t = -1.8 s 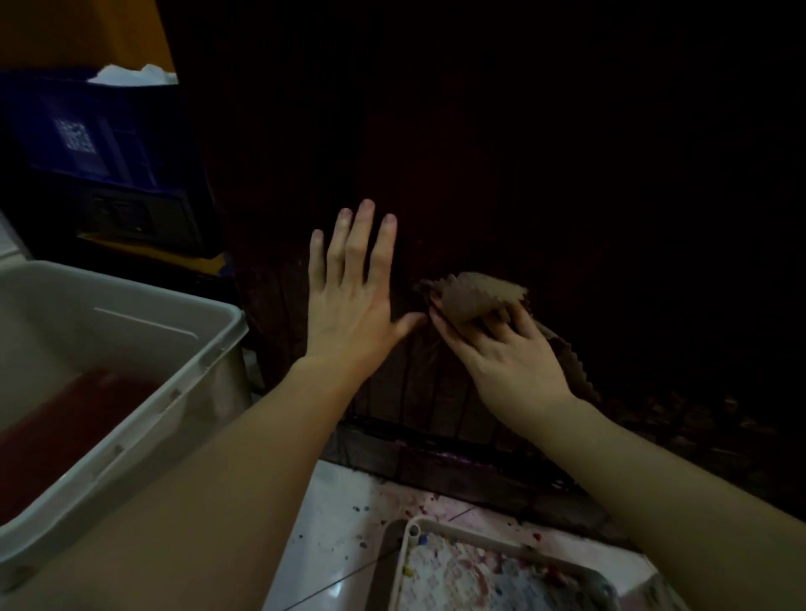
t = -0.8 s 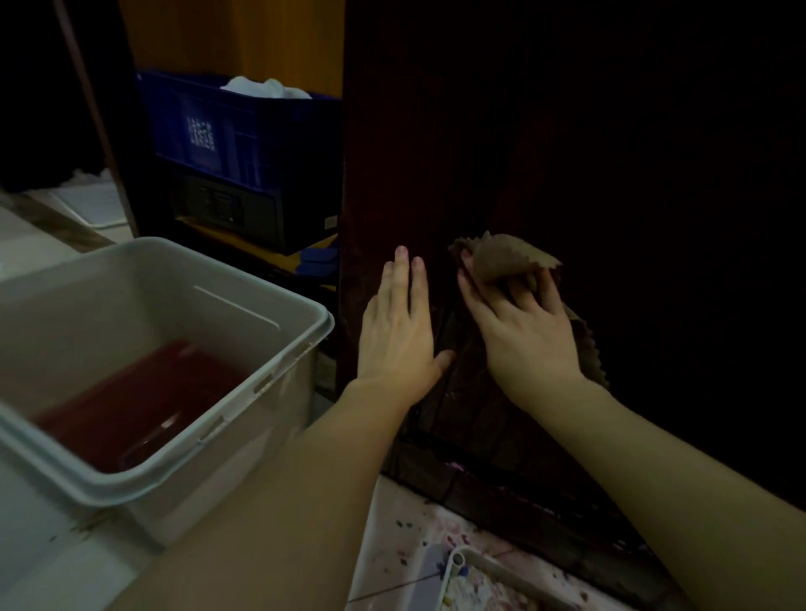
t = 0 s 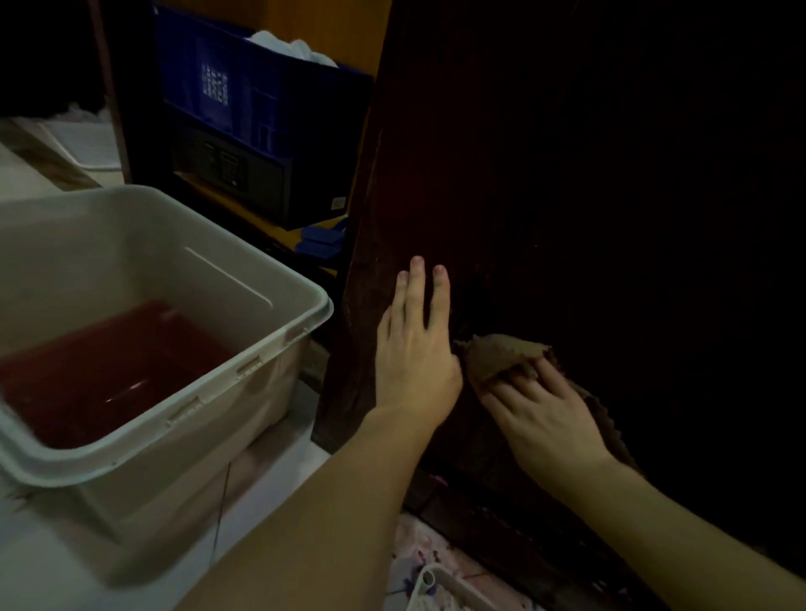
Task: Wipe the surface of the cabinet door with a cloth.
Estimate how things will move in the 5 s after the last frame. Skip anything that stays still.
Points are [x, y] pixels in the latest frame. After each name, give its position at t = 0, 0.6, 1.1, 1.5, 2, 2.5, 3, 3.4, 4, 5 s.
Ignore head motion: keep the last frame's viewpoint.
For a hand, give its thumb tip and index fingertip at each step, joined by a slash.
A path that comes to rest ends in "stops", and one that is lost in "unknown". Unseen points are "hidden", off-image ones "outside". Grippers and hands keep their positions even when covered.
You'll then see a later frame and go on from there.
brown cleaning cloth: [506, 358] [501, 283] [488, 258] [427, 301] [403, 304] [378, 315] [374, 356] [355, 285] [414, 337] [481, 316]
left hand: [452, 344]/[436, 261] [433, 364]/[440, 284] [421, 379]/[421, 305] [411, 377]/[402, 317] [401, 343]/[362, 306] [381, 351]/[349, 325] [349, 378]/[336, 327] [346, 390]/[336, 331] [351, 387]/[336, 329] [361, 383]/[348, 326]
right hand: [509, 421]/[495, 390] [520, 360]/[495, 313] [498, 338]/[471, 285] [450, 359]/[405, 320] [423, 358]/[382, 320] [391, 369]/[361, 329] [387, 406]/[359, 371] [351, 346]/[330, 296] [411, 396]/[381, 349] [474, 386]/[460, 330]

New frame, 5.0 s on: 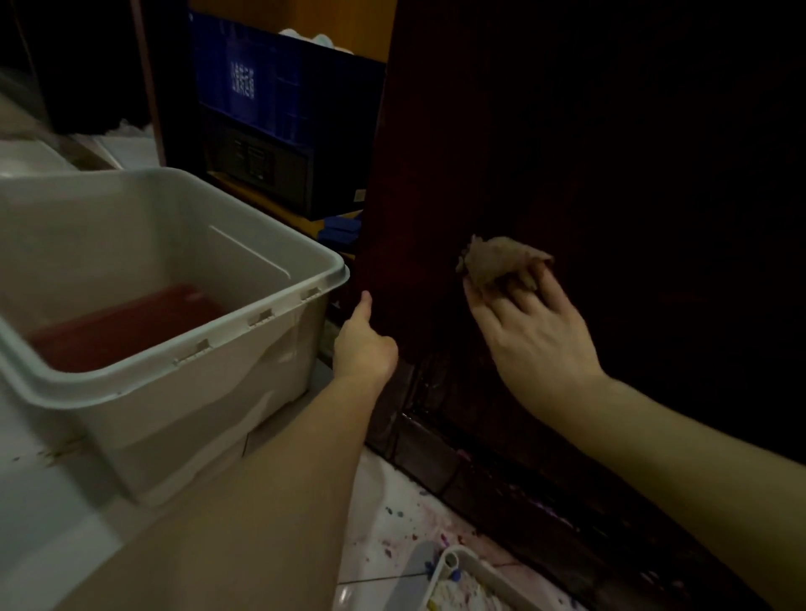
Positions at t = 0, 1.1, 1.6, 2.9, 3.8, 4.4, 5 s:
brown cleaning cloth: [501, 259] [397, 309] [391, 375] [354, 381] [360, 428] [352, 428] [378, 436]
left hand: [375, 342]/[362, 285] [337, 361]/[360, 299] [347, 379]/[359, 312] [301, 364]/[355, 310] [303, 358]/[352, 310] [317, 374]/[367, 335] [325, 379]/[368, 337]
right hand: [495, 334]/[478, 279] [418, 361]/[387, 327] [413, 421]/[391, 400] [372, 424]/[349, 400] [383, 466]/[361, 442] [365, 462]/[351, 441] [402, 477]/[378, 447]

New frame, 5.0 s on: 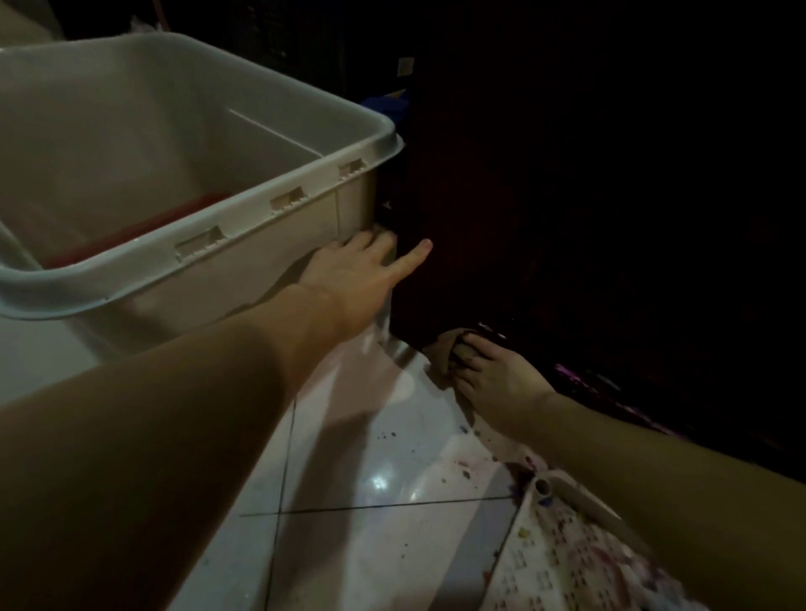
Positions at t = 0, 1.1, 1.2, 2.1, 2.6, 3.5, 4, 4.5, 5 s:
brown cleaning cloth: [445, 352] [534, 313] [532, 308] [705, 288] [763, 310] outside outside outside outside
left hand: [379, 286]/[429, 229] [459, 240]/[546, 143] [467, 238]/[562, 145] [538, 235]/[601, 182] [639, 252]/[785, 190] [693, 285]/outside [789, 306]/outside outside outside
right hand: [476, 396]/[445, 363] [552, 371]/[526, 336] [545, 365]/[519, 328] [740, 370]/[686, 308] outside/[765, 352] outside outside outside outside

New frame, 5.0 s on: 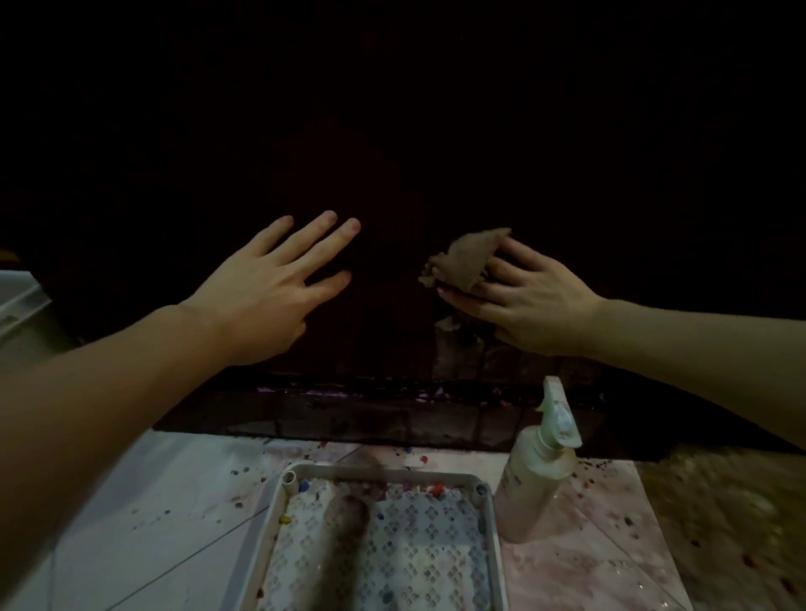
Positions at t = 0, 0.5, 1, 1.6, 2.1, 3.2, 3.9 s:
brown cleaning cloth: [466, 262] [469, 257] [483, 275] [509, 297] [626, 282] [665, 286] [551, 331]
left hand: [311, 316]/[356, 264] [320, 318]/[369, 266] [334, 319]/[383, 271] [364, 316]/[412, 270] [413, 316]/[462, 274] [448, 313]/[499, 272] [398, 320]/[447, 275]
right hand: [495, 321]/[444, 277] [504, 312]/[455, 274] [519, 321]/[473, 291] [555, 340]/[501, 316] [656, 325]/[599, 293] [700, 331]/[650, 298] [608, 370]/[553, 350]

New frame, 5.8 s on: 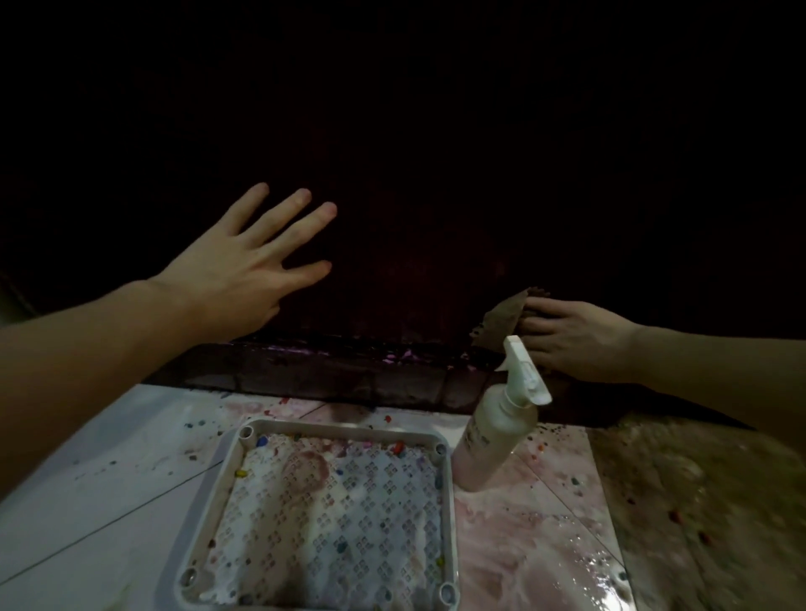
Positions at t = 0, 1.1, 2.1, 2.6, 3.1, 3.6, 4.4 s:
brown cleaning cloth: [504, 320] [600, 314] [544, 368] [519, 369] [550, 375] [545, 374] [539, 373]
left hand: [281, 300]/[332, 253] [439, 303]/[491, 281] [462, 302]/[521, 283] [466, 293]/[526, 280] [468, 296]/[525, 283] [464, 296]/[528, 282] [461, 302]/[522, 285]
right hand: [556, 360]/[512, 349] [655, 353]/[619, 339] [583, 407]/[540, 384] [550, 403]/[520, 386] [585, 412]/[546, 383] [578, 410]/[544, 387] [577, 405]/[543, 385]

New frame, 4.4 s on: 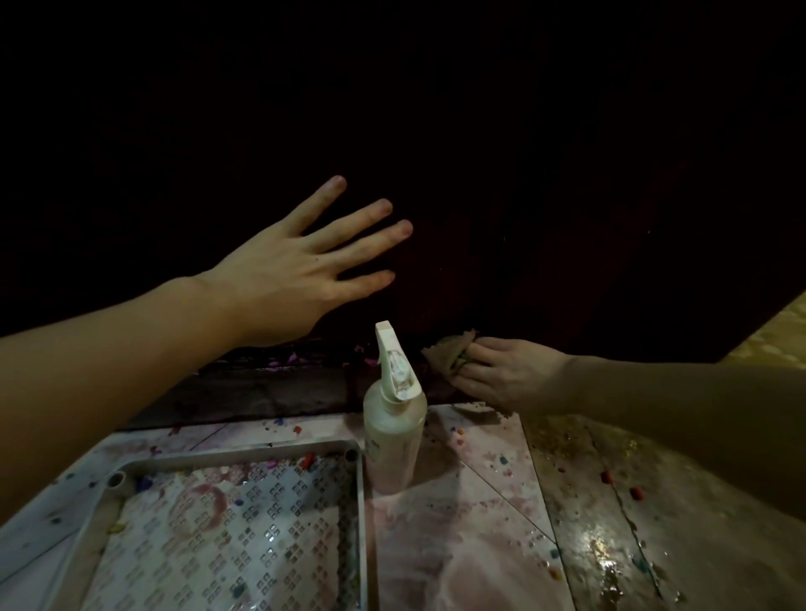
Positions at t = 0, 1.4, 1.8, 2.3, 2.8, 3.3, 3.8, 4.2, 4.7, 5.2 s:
brown cleaning cloth: [448, 354] [463, 339] [495, 350] [451, 343] [405, 257] [261, 305] [153, 329] [91, 364] [56, 378] [108, 375]
left hand: [325, 292]/[391, 261] [320, 300]/[374, 263] [320, 303]/[376, 264] [310, 303]/[369, 259] [252, 277]/[311, 217] [162, 311]/[215, 256] [106, 327]/[157, 265] outside/[14, 279] outside outside
right hand: [490, 382]/[455, 366] [461, 352]/[468, 302] [487, 398]/[459, 368] [474, 387]/[451, 375] [429, 284]/[400, 274] [262, 294]/[254, 290] [182, 318]/[155, 296] [111, 404]/[120, 388] [72, 435]/[51, 399] [131, 421]/[101, 395]

